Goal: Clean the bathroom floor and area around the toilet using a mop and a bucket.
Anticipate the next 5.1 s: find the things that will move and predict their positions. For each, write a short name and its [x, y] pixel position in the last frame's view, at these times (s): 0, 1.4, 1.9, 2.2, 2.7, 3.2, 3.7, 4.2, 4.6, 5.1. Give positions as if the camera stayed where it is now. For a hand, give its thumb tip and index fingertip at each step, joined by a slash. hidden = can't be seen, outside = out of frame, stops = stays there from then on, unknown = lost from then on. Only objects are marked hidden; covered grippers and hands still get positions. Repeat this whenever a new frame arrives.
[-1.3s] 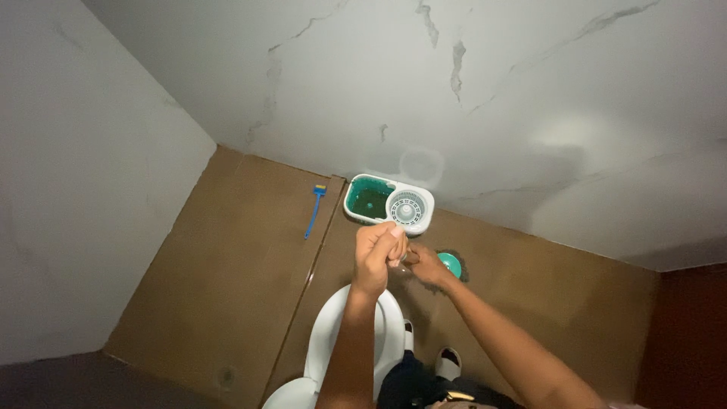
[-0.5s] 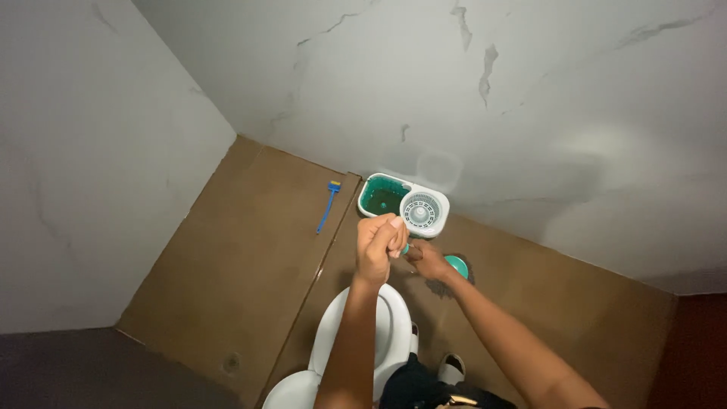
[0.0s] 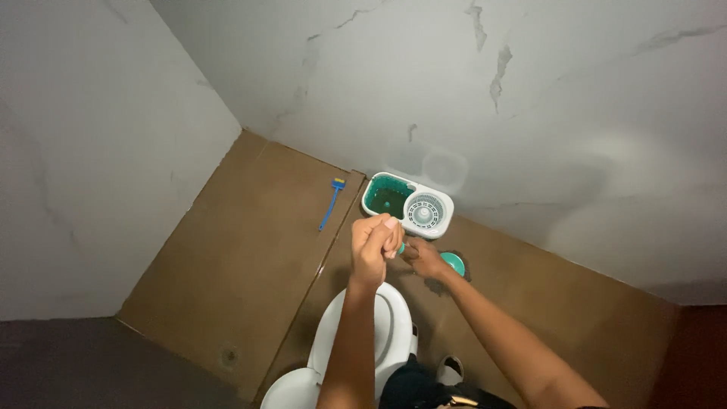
spin mop with teal head: [452, 265] [430, 251] [419, 274] [432, 278] [435, 279] [446, 281] [450, 285] [453, 287] [461, 291] [472, 298]
left hand: [391, 222]/[383, 247] [391, 221]/[387, 255] [402, 218]/[400, 253] [424, 214]/[421, 248] [447, 206]/[443, 240] [437, 207]/[434, 239] [441, 211]/[434, 240] [456, 222]/[443, 233] [447, 221]/[439, 238] [446, 220]/[439, 240]
right hand: [402, 250]/[404, 254] [392, 264]/[389, 259] [395, 260]/[392, 254] [407, 261]/[401, 256] [417, 256]/[412, 251] [417, 259]/[412, 255] [420, 261]/[418, 250] [421, 256]/[417, 245] [427, 262]/[431, 260] [432, 267]/[436, 266]

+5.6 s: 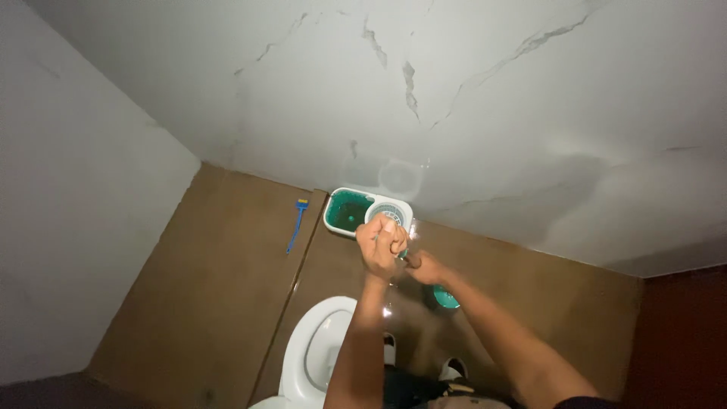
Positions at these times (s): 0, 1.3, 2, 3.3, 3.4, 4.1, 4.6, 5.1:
spin mop with teal head: [446, 298] [460, 299] [465, 292] [491, 294] [491, 294] [506, 302] stops
left hand: [389, 223]/[389, 243] [386, 215]/[387, 232] [391, 217]/[394, 234] [401, 226]/[401, 243] [404, 225]/[404, 241] [417, 229]/[416, 244] [429, 245]/[426, 257] [442, 254]/[436, 269]
right hand: [406, 271]/[408, 265] [410, 266]/[410, 265] [409, 268]/[412, 265] [421, 275]/[426, 273] [423, 273]/[427, 272] [433, 278]/[438, 276] [440, 285]/[437, 280] [443, 293]/[444, 291]

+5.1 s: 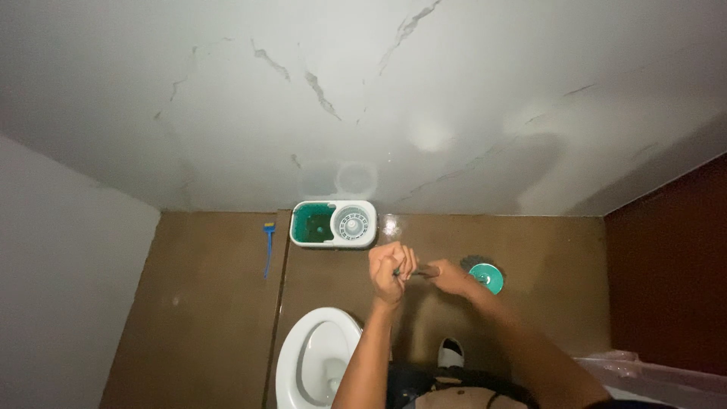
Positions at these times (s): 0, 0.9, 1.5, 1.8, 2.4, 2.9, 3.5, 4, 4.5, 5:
spin mop with teal head: [485, 278] [505, 278] [516, 276] [524, 270] [534, 266] [540, 266] [545, 263] [555, 264] [560, 260] [566, 259]
left hand: [398, 254]/[397, 270] [426, 246]/[424, 263] [441, 237]/[438, 254] [445, 235]/[442, 251] [454, 237]/[452, 251] [460, 235]/[455, 251] [465, 239]/[461, 253] [472, 243]/[467, 257] [480, 243]/[475, 259] [485, 250]/[481, 262]
right hand: [427, 279]/[428, 277] [445, 272]/[447, 272] [455, 267]/[457, 266] [462, 267]/[462, 264] [469, 267]/[469, 264] [468, 268]/[466, 265] [473, 267]/[473, 264] [480, 269]/[481, 267] [483, 269]/[483, 265] [487, 272]/[488, 267]

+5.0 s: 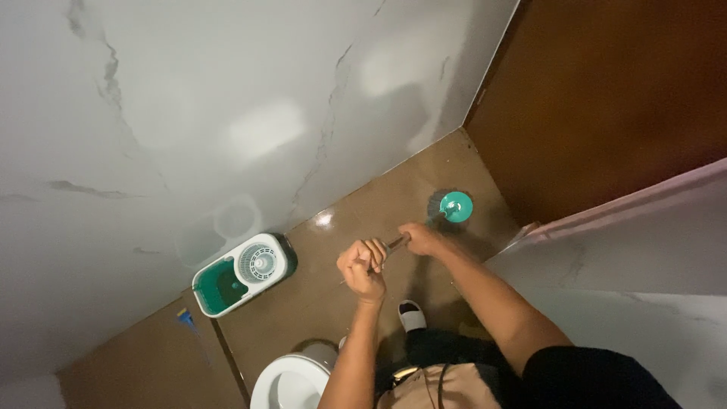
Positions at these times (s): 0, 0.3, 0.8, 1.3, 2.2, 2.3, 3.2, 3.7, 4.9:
spin mop with teal head: [456, 207] [463, 201] [479, 196] [475, 196] [466, 198] [464, 198] [457, 191] [463, 188] [465, 175]
left hand: [363, 255]/[367, 266] [374, 253]/[377, 265] [401, 255]/[413, 254] [400, 242]/[405, 264] [407, 262]/[401, 274] [405, 261]/[398, 274] [405, 266]/[400, 283] [413, 260]/[413, 279] [436, 255]/[426, 268]
right hand: [410, 243]/[409, 239] [417, 239]/[415, 234] [428, 236]/[428, 229] [428, 227]/[430, 224] [424, 231]/[427, 228] [421, 229]/[426, 229] [420, 230]/[428, 227] [429, 226]/[435, 227] [439, 210]/[437, 208]

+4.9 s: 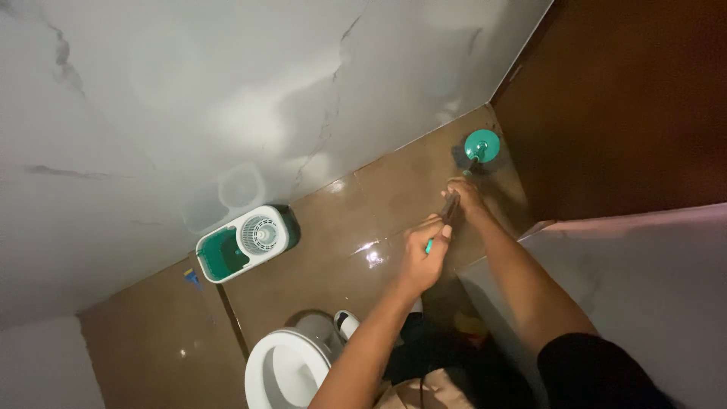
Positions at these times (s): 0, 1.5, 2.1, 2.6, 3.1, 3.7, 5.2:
spin mop with teal head: [482, 147] [494, 136] [486, 156] [477, 164] [470, 166] [463, 173] [489, 159]
left hand: [447, 231]/[436, 243] [484, 243]/[472, 252] [471, 253]/[457, 263] [461, 259]/[449, 269] [452, 260]/[439, 271] [439, 262]/[435, 272] [469, 257]/[473, 254]
right hand: [452, 184]/[450, 181] [460, 191]/[461, 193] [456, 197]/[456, 197] [448, 211]/[451, 210] [436, 218]/[444, 210] [427, 224]/[441, 222] [464, 242]/[473, 233]

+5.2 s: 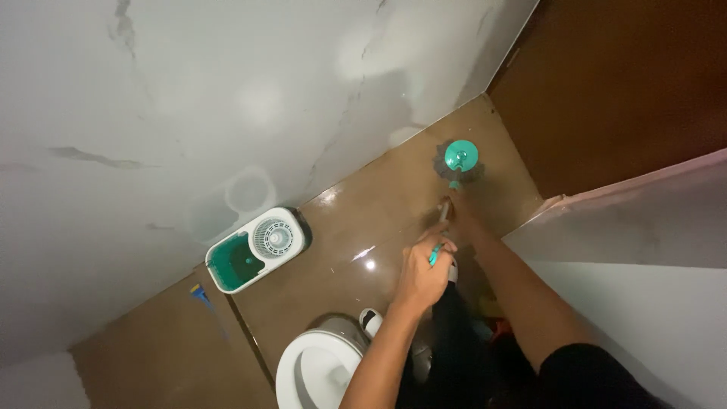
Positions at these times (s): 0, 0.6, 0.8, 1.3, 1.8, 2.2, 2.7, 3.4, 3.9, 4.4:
spin mop with teal head: [460, 157] [476, 142] [476, 135] [477, 120] [486, 115] [494, 112] [485, 121] [479, 139] [474, 150] [465, 160]
left hand: [447, 249]/[451, 246] [460, 228]/[465, 222] [455, 227]/[461, 224] [462, 203]/[468, 203] [474, 210]/[478, 209] [471, 220]/[476, 220] [462, 239]/[470, 240] [454, 249]/[460, 252] [448, 259]/[455, 260] [435, 264]/[442, 265]
right hand: [446, 240]/[454, 230] [439, 205]/[444, 193] [440, 198]/[443, 188] [442, 183]/[444, 172] [455, 189]/[452, 173] [458, 193]/[457, 178] [447, 194]/[452, 189] [443, 212]/[447, 198] [441, 222]/[446, 206] [434, 224]/[440, 208]

